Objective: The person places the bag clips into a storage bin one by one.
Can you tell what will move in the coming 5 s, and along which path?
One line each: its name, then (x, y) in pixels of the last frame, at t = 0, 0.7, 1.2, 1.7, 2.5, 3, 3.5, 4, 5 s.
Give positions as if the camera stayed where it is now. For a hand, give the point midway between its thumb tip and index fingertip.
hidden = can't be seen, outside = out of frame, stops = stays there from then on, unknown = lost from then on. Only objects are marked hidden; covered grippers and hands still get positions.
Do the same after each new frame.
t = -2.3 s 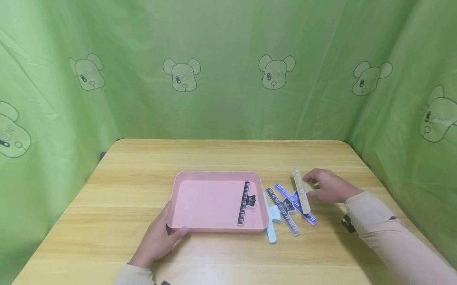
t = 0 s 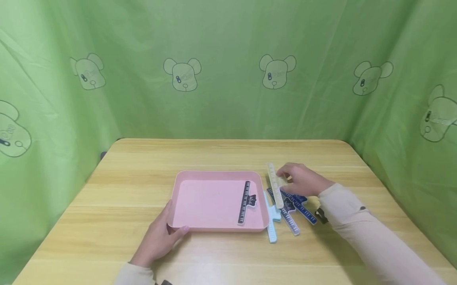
pale yellow bag clip: (277, 185) (268, 185) (264, 185) (261, 185) (257, 185) (254, 186) (251, 187) (249, 187) (243, 188)
right hand: (290, 181) (281, 180) (276, 181) (273, 181) (269, 182) (265, 182) (264, 182) (261, 183) (254, 184)

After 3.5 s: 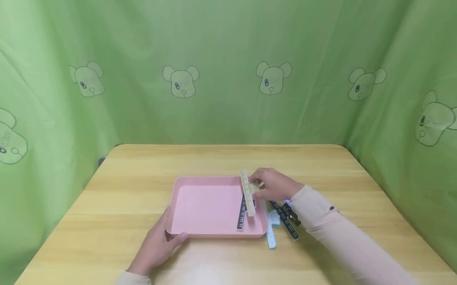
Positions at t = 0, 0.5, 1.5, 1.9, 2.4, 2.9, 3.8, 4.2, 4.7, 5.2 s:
pale yellow bag clip: (249, 192) (246, 191) (241, 193) (239, 194) (238, 197) (236, 198) (235, 202) (231, 205) stops
right hand: (262, 187) (259, 187) (252, 189) (251, 191) (251, 195) (249, 197) (247, 202) (245, 204) (243, 206) (244, 208)

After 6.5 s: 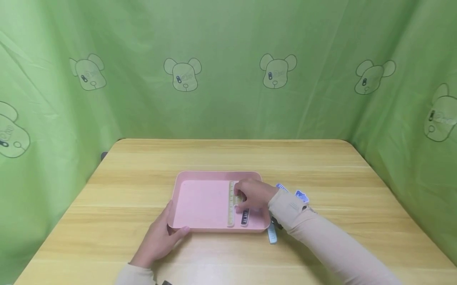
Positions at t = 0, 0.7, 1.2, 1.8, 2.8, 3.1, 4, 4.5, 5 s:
right hand: (247, 203) (249, 196) (255, 188) (267, 181) (292, 185) (300, 188) (311, 198) (315, 198) (317, 198)

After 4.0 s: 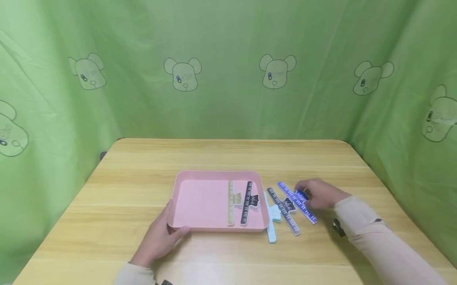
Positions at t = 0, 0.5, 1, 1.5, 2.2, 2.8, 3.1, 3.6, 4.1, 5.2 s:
dark blue bag clip: (298, 201) (302, 200) (304, 199) (302, 196) (299, 194) (296, 189) (294, 188) (291, 186) (286, 185) (275, 183)
right hand: (310, 198) (314, 198) (316, 197) (315, 194) (313, 191) (310, 188) (307, 187) (304, 185) (299, 184) (288, 182)

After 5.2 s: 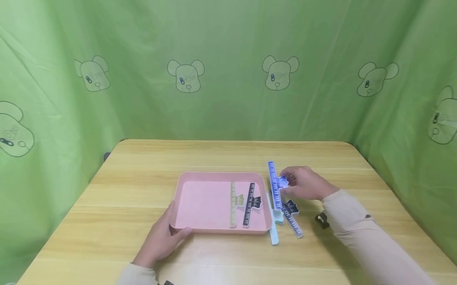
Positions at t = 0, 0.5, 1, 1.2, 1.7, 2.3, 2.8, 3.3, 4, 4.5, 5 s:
dark blue bag clip: (277, 185) (272, 184) (266, 185) (265, 185) (261, 184) (255, 185) (251, 186) (248, 186) (243, 187) (240, 188) (237, 189)
right hand: (291, 184) (286, 183) (281, 183) (279, 183) (274, 182) (269, 183) (265, 185) (261, 185) (256, 185) (253, 186) (250, 188)

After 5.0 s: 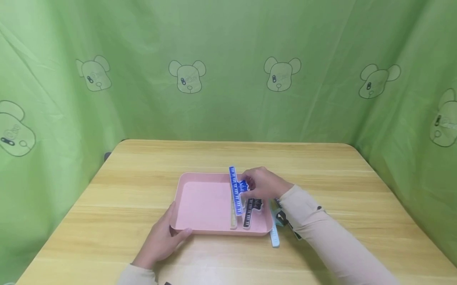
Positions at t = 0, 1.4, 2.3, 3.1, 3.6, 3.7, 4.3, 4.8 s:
dark blue bag clip: (238, 190) (227, 191) (220, 193) (220, 198) (220, 201) stops
right hand: (251, 189) (241, 190) (235, 192) (236, 199) stops

